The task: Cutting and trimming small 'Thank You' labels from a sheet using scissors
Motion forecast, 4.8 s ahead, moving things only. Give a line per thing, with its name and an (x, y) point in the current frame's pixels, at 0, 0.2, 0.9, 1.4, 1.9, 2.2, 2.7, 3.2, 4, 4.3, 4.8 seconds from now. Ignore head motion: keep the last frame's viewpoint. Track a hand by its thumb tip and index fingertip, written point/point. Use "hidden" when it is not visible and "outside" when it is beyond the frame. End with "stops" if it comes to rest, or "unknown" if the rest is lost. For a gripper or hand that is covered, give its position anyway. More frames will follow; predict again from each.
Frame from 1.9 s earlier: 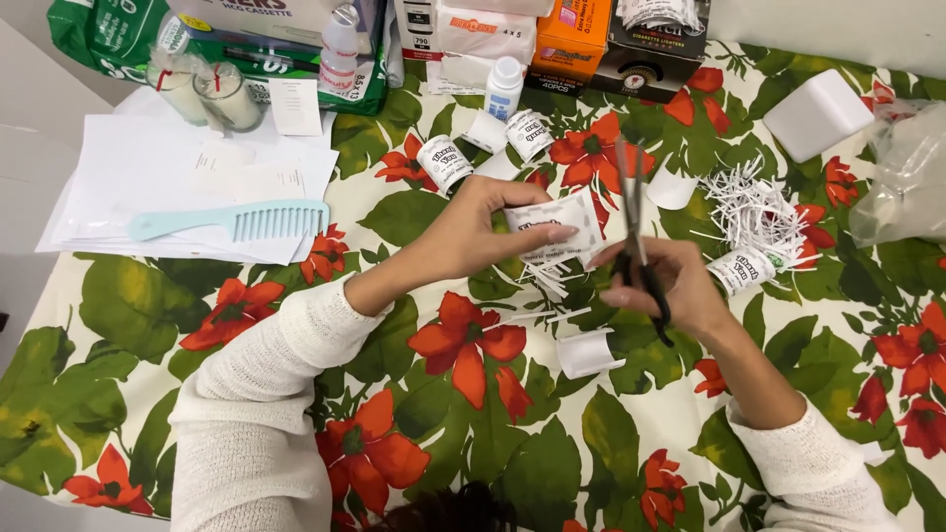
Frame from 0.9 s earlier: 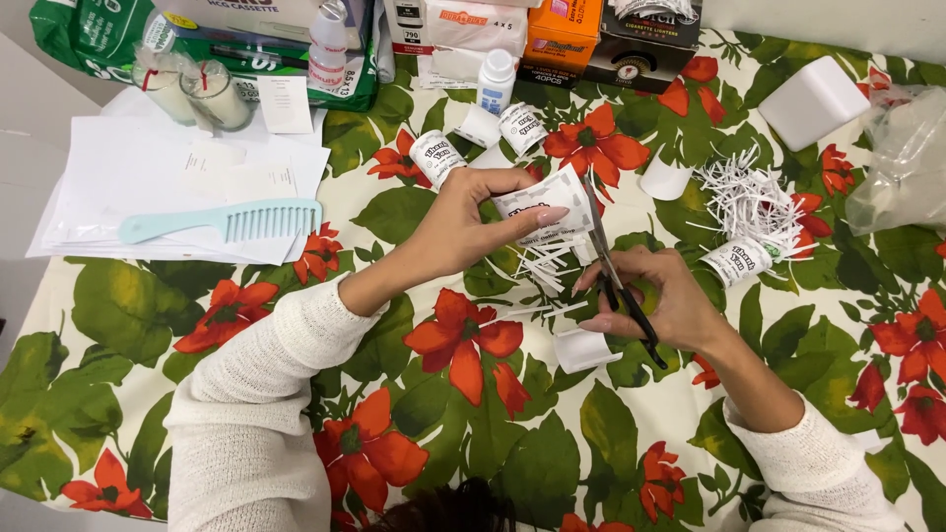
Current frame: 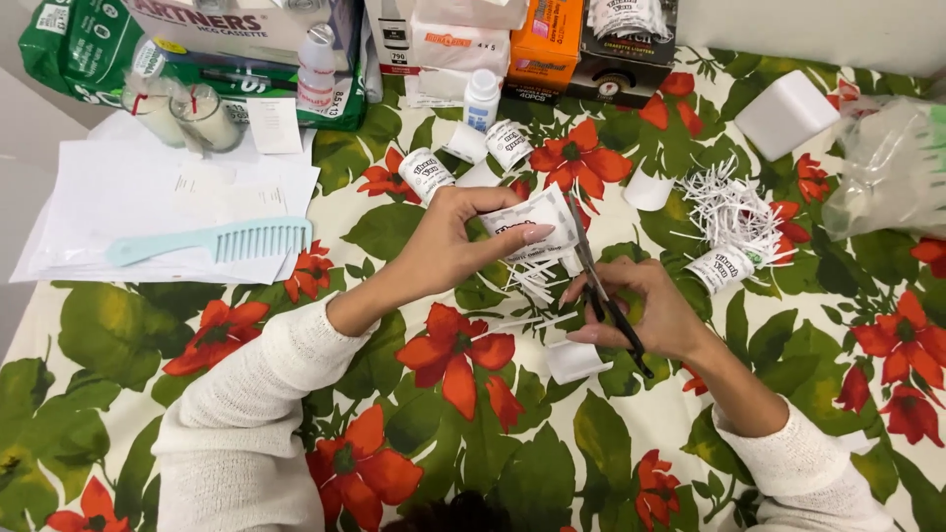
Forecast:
black-handled scissors: (591, 272) (592, 274) (592, 274) (591, 274) (588, 271) (587, 271) (590, 273) (666, 240) (701, 303) (693, 312) (694, 317)
white Thank You label: (532, 225) (531, 226) (531, 225) (530, 224) (530, 226) (531, 234) (528, 231) (465, 125) (491, 142) stops
white Thank You label: (575, 361) (575, 361) (575, 361) (575, 361) (575, 361) (575, 361) (575, 361) (575, 361) (575, 361) (577, 360) (587, 332)
left hand: (544, 228)/(537, 236) (542, 231)/(534, 237) (540, 230)/(532, 235) (540, 228)/(534, 235) (538, 229)/(532, 235) (540, 237)/(535, 242) (539, 238)/(538, 238) (487, 132)/(484, 118) (583, 309)/(583, 292) (573, 401)/(559, 364) (576, 351)/(571, 334)
right hand: (571, 340)/(565, 306) (570, 341)/(567, 306) (567, 331)/(575, 307) (565, 322)/(576, 307) (565, 321)/(580, 311) (563, 320)/(575, 308) (562, 331)/(564, 306) (610, 285)/(612, 268) (649, 344)/(653, 320) (645, 343)/(649, 322) (635, 345)/(649, 316)

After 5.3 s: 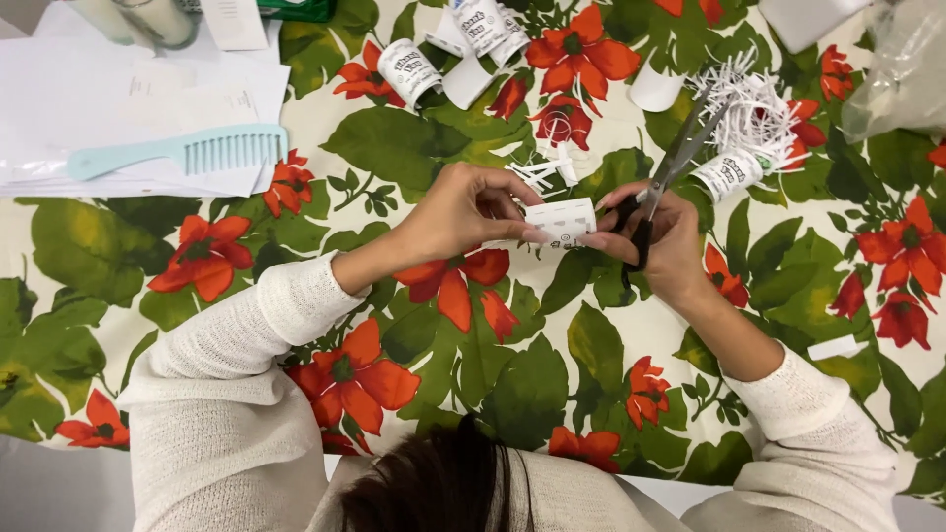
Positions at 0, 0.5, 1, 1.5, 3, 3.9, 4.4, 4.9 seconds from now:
black-handled scissors: (653, 195) (639, 188) (730, 180) (738, 240) (602, 245) (598, 242) (594, 243) (600, 233)
white Thank You label: (560, 223) (544, 219) (598, 215) (598, 222) (533, 192) (533, 192) (533, 197) (548, 190)
white Thank You label: hidden hidden (466, 174) (412, 178) stops
left hand: (539, 242)/(541, 212) (527, 237)/(529, 198) (452, 181)/(457, 147) (447, 146)/(446, 109) (538, 190)/(518, 194) (533, 188)/(515, 192) (538, 194)/(519, 200) (553, 189)/(538, 191)
right hand: (587, 242)/(609, 209) (570, 236)/(595, 198) (624, 223)/(656, 178) (628, 240)/(670, 195) (587, 313)/(584, 268) (579, 290)/(592, 274) (578, 297)/(585, 272) (575, 278)/(586, 263)

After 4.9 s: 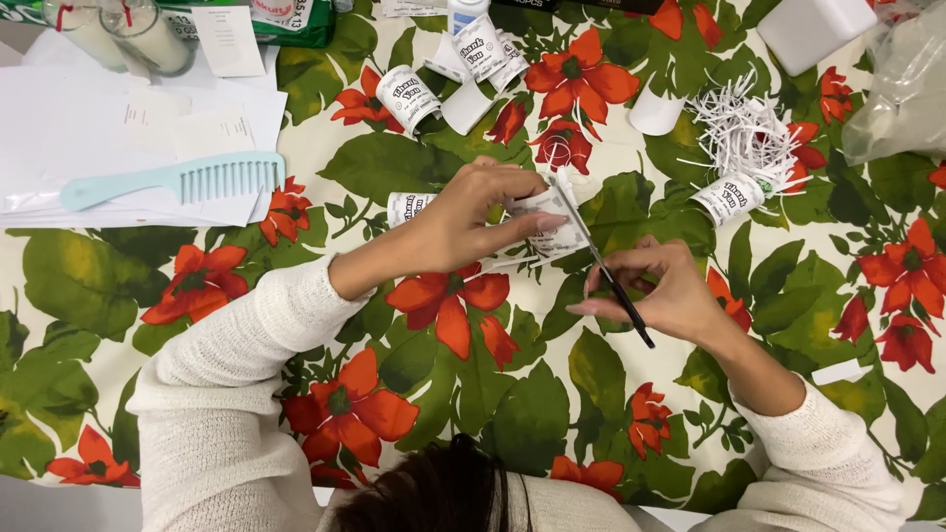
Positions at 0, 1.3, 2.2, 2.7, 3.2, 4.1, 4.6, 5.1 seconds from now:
black-handled scissors: (600, 263) (657, 164) (661, 184) (605, 230) (602, 225) (604, 227) (604, 227) (610, 235)
white Thank You label: (547, 222) (568, 229) (570, 176) (535, 128) (538, 133) (540, 135) (541, 136) (556, 158)
left hand: (553, 223)/(538, 224) (566, 262)/(582, 190) (564, 216)/(569, 168) (537, 174)/(526, 107) (544, 183)/(536, 120) (545, 181)/(537, 121) (547, 182)/(540, 121) (562, 208)/(559, 145)
right hand: (575, 308)/(587, 293) (577, 234)/(604, 173) (568, 227)/(600, 184) (572, 302)/(567, 247) (573, 287)/(572, 249) (573, 278)/(583, 255) (573, 268)/(587, 257) (573, 281)/(577, 256)

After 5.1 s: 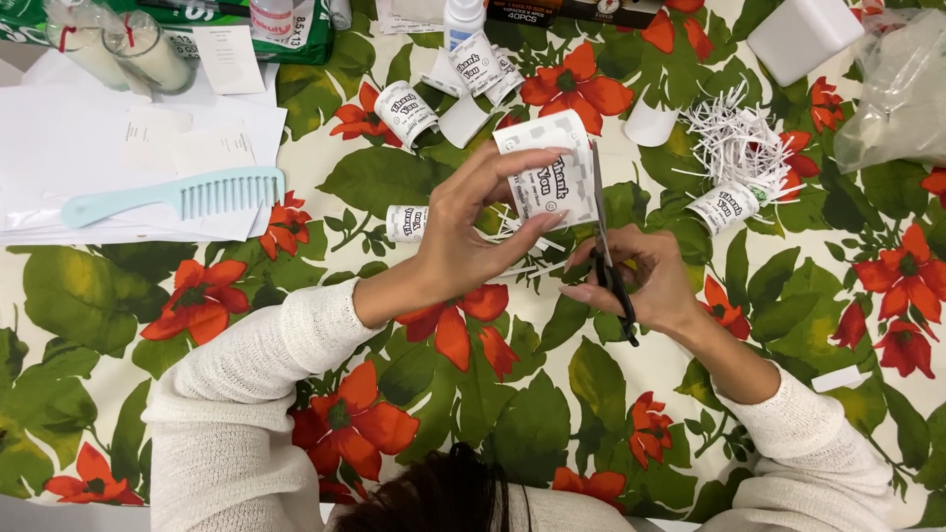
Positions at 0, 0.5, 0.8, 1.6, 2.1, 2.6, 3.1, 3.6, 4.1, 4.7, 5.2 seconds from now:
black-handled scissors: (605, 245) (603, 245) (600, 242) (597, 240) (599, 239) (600, 238) (604, 234) (636, 242) (628, 245) stops
left hand: (556, 220)/(551, 159) (548, 206)/(544, 147) (547, 203)/(539, 143) (546, 202)/(538, 143) (553, 219)/(550, 160) (561, 227)/(562, 168) (563, 229)/(564, 174) (529, 195)/(553, 175) (542, 213)/(565, 199) stops
right hand: (568, 291)/(572, 267) (570, 296)/(574, 266) (570, 292)/(575, 265) (568, 279)/(584, 268) (561, 285)/(574, 265) (562, 276)/(575, 264) (568, 271)/(580, 259) (636, 313)/(617, 276) (620, 309)/(615, 274) (619, 304)/(615, 272) (614, 297)/(615, 269)

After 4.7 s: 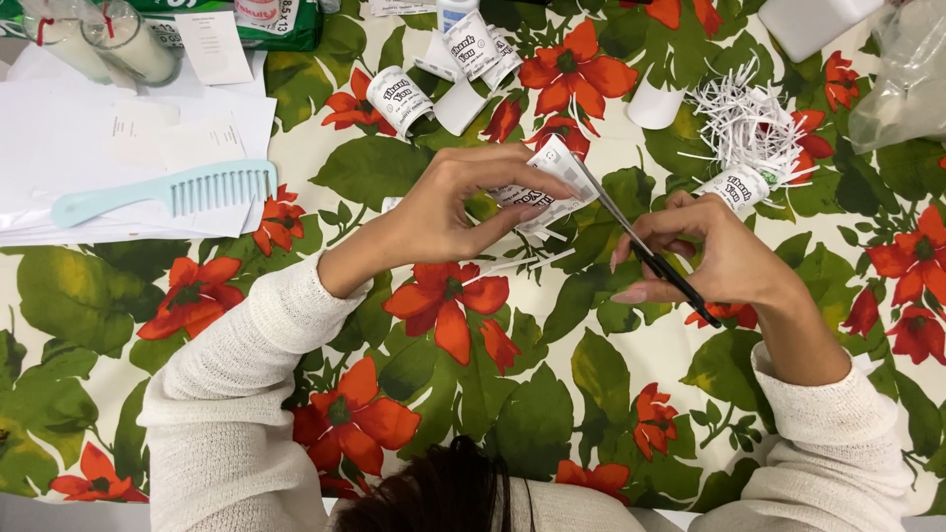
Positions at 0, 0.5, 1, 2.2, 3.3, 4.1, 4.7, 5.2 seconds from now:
black-handled scissors: (633, 236) (631, 234) (627, 235) (652, 221) (646, 238) (631, 246) (605, 282) (615, 291)
white Thank You label: (547, 183) (544, 182) (543, 184) (480, 60) (469, 54) stops
white Thank You label: (392, 205) (392, 205) (392, 205) (392, 205) (417, 209) (311, 184) (469, 234) (541, 233)
left hand: (544, 209)/(569, 195) (541, 208)/(565, 194) (541, 211)/(566, 196) (476, 50)/(490, 38) (438, 211)/(420, 208) (339, 156)/(322, 174) (498, 239)/(507, 223) (539, 254)/(549, 251)
right hand: (624, 299)/(620, 265) (619, 292)/(620, 262) (610, 293)/(616, 262) (622, 260)/(628, 250) (609, 276)/(618, 262) (604, 288)/(606, 267) (600, 360)/(592, 312) (603, 356)/(601, 312)

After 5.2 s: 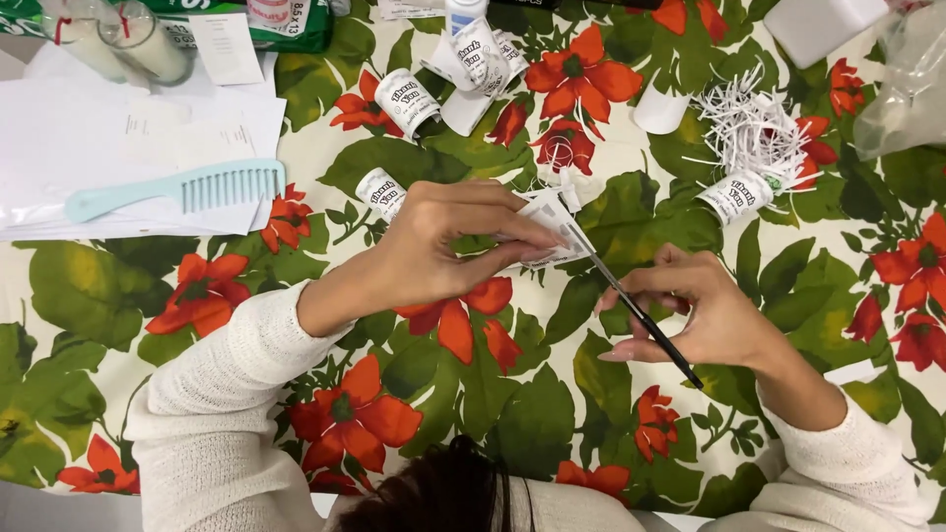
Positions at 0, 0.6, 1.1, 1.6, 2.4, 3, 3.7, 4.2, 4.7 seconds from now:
black-handled scissors: (619, 291) (617, 289) (614, 285) (609, 284) (602, 278) (618, 249) (701, 177) (646, 191) (588, 250)
white Thank You label: (548, 228) (548, 231) (548, 231) (547, 235) (548, 243) (534, 318) (559, 195) (529, 167) (506, 155)
left hand: (544, 253)/(554, 250) (542, 254)/(552, 251) (543, 250)/(553, 249) (543, 258)/(557, 254) (548, 260)/(562, 256) (547, 329)/(569, 326) (557, 259)/(557, 212) (524, 202)/(524, 167) (517, 192)/(495, 144)
right hand: (606, 356)/(605, 312) (600, 351)/(602, 308) (597, 341)/(607, 313) (592, 339)/(602, 315) (582, 329)/(596, 309) (577, 303)/(574, 255) (601, 194)/(637, 172) (582, 254)/(596, 201) (559, 316)/(551, 266)

